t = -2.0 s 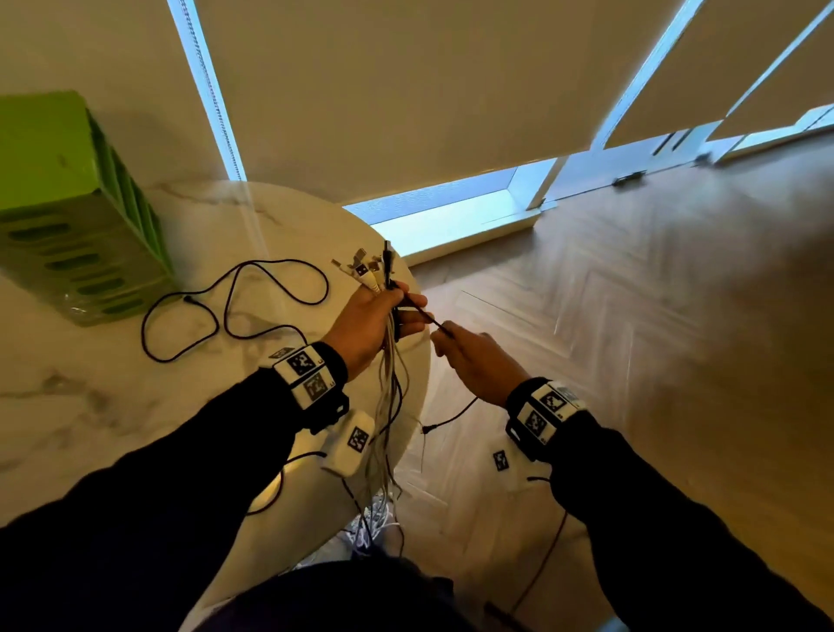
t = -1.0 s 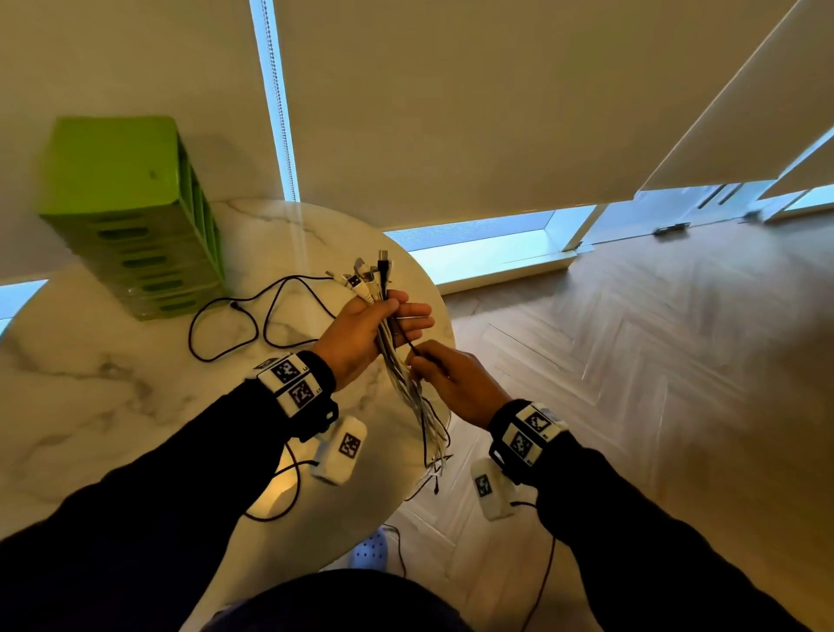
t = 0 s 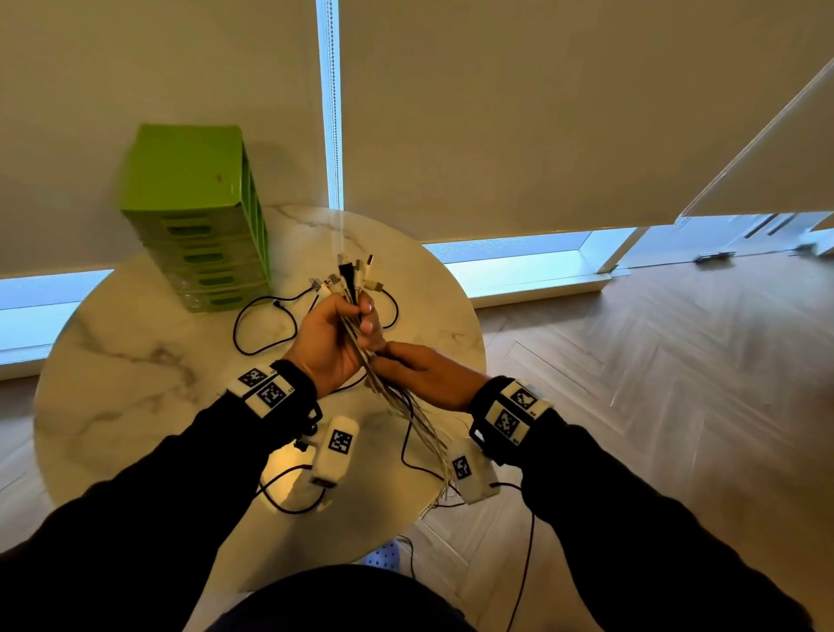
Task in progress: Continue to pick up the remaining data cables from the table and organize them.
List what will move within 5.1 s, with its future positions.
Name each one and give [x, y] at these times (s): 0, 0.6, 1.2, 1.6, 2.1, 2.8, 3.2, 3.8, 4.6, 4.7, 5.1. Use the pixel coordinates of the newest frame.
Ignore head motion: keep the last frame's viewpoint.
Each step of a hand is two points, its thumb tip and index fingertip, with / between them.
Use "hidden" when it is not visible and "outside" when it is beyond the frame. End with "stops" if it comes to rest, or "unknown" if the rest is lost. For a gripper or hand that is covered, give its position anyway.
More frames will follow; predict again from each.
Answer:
bundle of white and black data cables: [371, 371] [372, 356] [417, 371] [462, 369] [543, 369] [565, 375] [482, 347] [303, 361] [148, 520] [146, 527] [139, 509]
black data cable: [289, 315] [289, 315] [289, 315] [289, 315] [289, 315] [289, 315] [289, 315] [289, 315] [256, 345] [257, 345] [263, 325]
left hand: [360, 310]/[370, 310] [369, 317]/[379, 304] [425, 297]/[430, 300] [477, 311]/[474, 318] [547, 356]/[552, 331] [557, 372]/[545, 355] [491, 293]/[521, 318] [253, 266]/[254, 292] [85, 429]/[78, 463] [85, 435]/[76, 467] [100, 419]/[84, 450]
right hand: [373, 360]/[365, 366] [350, 380]/[360, 392] [429, 469]/[451, 458] [465, 435]/[479, 401] [521, 355]/[523, 374] [551, 318]/[561, 335] [457, 370]/[467, 380] [373, 436]/[404, 421] [203, 483]/[184, 490] [199, 482]/[184, 483] [208, 364]/[223, 372]

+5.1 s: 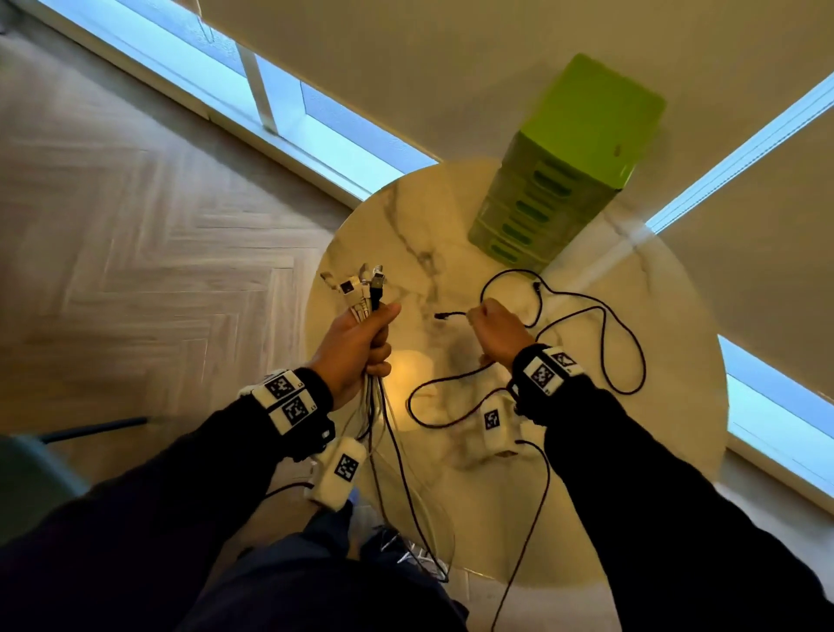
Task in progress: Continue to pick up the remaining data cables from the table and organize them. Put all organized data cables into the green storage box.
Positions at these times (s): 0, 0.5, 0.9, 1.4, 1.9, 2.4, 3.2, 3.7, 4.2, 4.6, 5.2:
bundle of white and black data cables: [373, 397] [480, 397] [493, 401] [520, 376] [544, 395] [507, 358] [504, 370] [496, 380] [468, 324] [463, 321] [547, 414]
black data cable: [554, 326] [613, 329] [608, 370] [640, 403] [675, 360] [658, 410] [628, 360] [612, 376] [598, 356] [556, 389] [610, 433]
left hand: [394, 306]/[374, 323] [532, 295]/[495, 319] [553, 300]/[546, 335] [595, 248]/[580, 284] [604, 279]/[610, 317] [567, 225]/[565, 255] [542, 261]/[546, 289] [556, 250]/[547, 275] [558, 275]/[545, 303] [509, 188]/[507, 204] [659, 324]/[626, 357]
right hand: [467, 308]/[470, 321] [533, 330]/[531, 345] [561, 389]/[543, 421] [613, 456]/[603, 457] [602, 360]/[578, 380] [600, 427]/[602, 462] [560, 365]/[559, 384] [605, 403]/[598, 426] [542, 358]/[538, 375] [593, 437]/[584, 455] [646, 354]/[630, 371]

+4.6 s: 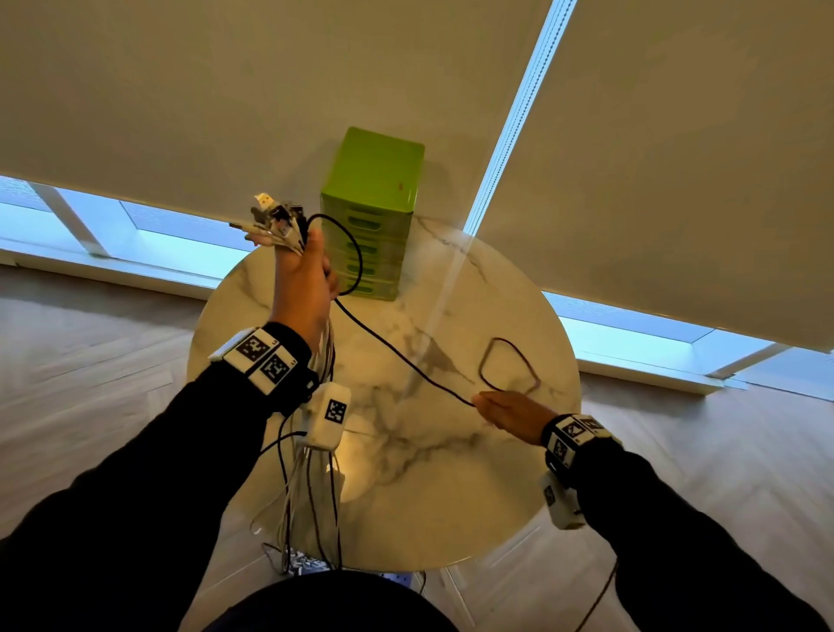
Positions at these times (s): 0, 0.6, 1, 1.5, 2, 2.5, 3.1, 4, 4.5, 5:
bundle of white and black data cables: [323, 345] [412, 388] [482, 387] [576, 460] [597, 454] [606, 445] [600, 436] [577, 415] [582, 423] [565, 415]
black data cable: [417, 369] [457, 380] [544, 366] [631, 458] [639, 513] [629, 445] [644, 463] [626, 474] [588, 461] [674, 442]
left hand: [316, 233]/[318, 244] [456, 291]/[446, 322] [521, 302]/[511, 312] [646, 394]/[628, 406] [646, 367]/[641, 385] [643, 358]/[642, 376] [644, 355]/[645, 379] [611, 324]/[616, 348] [628, 339]/[628, 358] [601, 328]/[602, 352]
right hand: [472, 398]/[473, 416] [455, 314]/[452, 331] [568, 398]/[570, 426] [607, 467]/[625, 448] [663, 543]/[675, 522] [604, 452]/[600, 453] [634, 497]/[656, 453] [628, 483]/[644, 444] [593, 413]/[586, 409] [673, 456]/[667, 468]

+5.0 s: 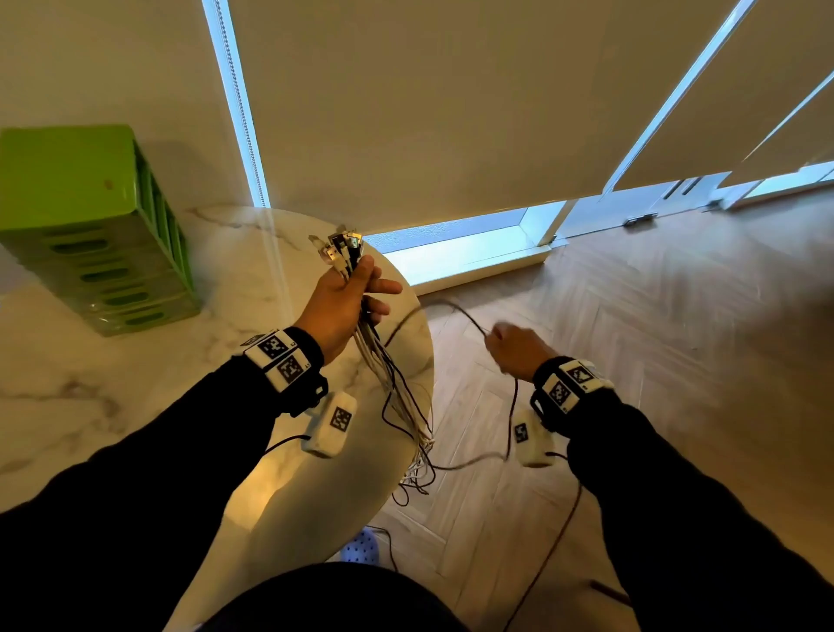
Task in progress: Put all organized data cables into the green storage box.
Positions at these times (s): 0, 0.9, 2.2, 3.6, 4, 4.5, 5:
bundle of white and black data cables: [374, 352] [239, 349] outside outside [5, 409] outside outside
left hand: [367, 256]/[380, 278] [217, 250]/[263, 294] outside outside [63, 431]/[58, 433] [4, 508]/outside [30, 450]/[9, 396]
right hand: [487, 335]/[489, 347] [211, 350]/[225, 354] outside outside outside outside outside

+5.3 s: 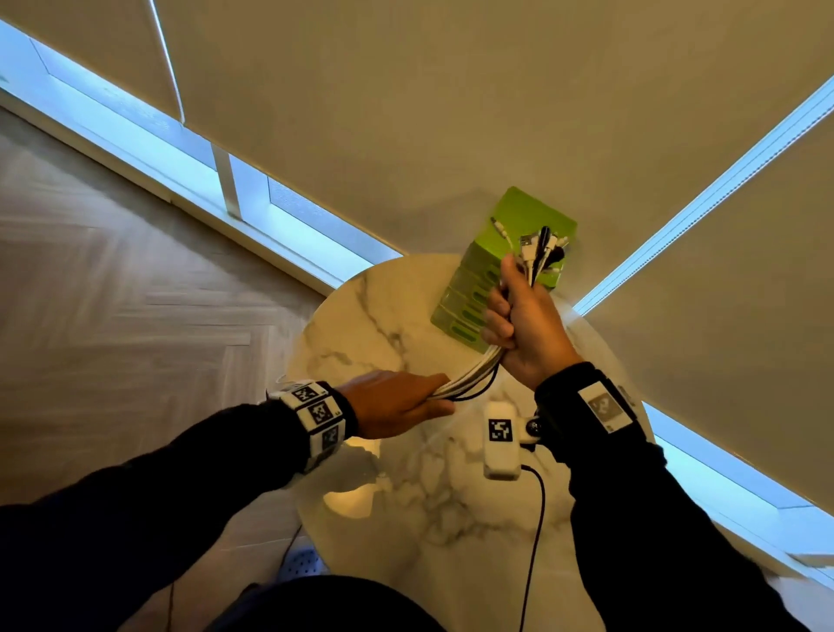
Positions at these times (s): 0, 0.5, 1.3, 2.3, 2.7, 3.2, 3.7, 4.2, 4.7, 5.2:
bundle of white and black data cables: [476, 375] [466, 395] [450, 341] [441, 360] [483, 331] [514, 303] [483, 351] [457, 378] [478, 354] [459, 378]
left hand: [452, 403]/[439, 395] [438, 379]/[432, 355] [404, 333]/[408, 349] [429, 315]/[451, 302] [439, 382]/[444, 388] [464, 413]/[444, 409] [437, 402]/[433, 398] [450, 377]/[435, 353] [426, 333]/[419, 334] [431, 324]/[460, 309]
right hand: [507, 258]/[505, 289] [451, 331]/[436, 334] [439, 355]/[446, 347] [409, 374]/[404, 386] [452, 334]/[456, 351] [490, 294]/[500, 316] [461, 331]/[458, 344] [437, 407]/[434, 408] [455, 373]/[457, 374] [425, 399]/[443, 399]

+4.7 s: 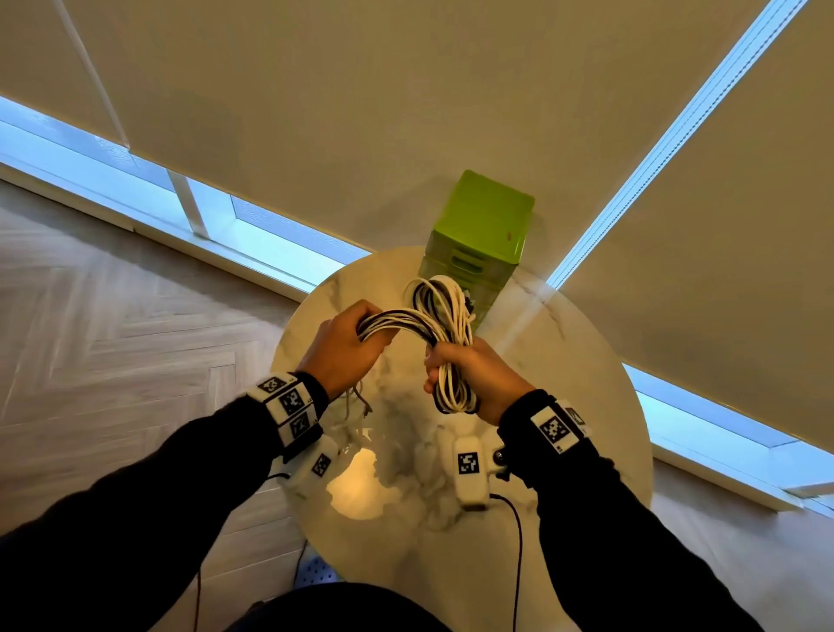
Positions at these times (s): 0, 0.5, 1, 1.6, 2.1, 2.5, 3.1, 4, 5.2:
bundle of white and black data cables: [446, 339] [430, 365] [433, 349] [438, 359] [447, 353] [447, 352] [457, 356] [510, 297] [459, 359]
left hand: [392, 326]/[386, 328] [395, 317]/[420, 298] [413, 307]/[422, 292] [433, 313]/[432, 303] [511, 327]/[455, 254] [477, 312]/[463, 287] [464, 288]/[471, 283] [436, 336]/[443, 377] [439, 341]/[437, 337]
right hand: [426, 360]/[427, 361] [399, 390]/[419, 388] [407, 369]/[411, 338] [405, 383]/[404, 358] [426, 364]/[424, 362] [416, 378]/[419, 352] [424, 373]/[423, 371] [473, 305]/[475, 308] [433, 375]/[422, 352]

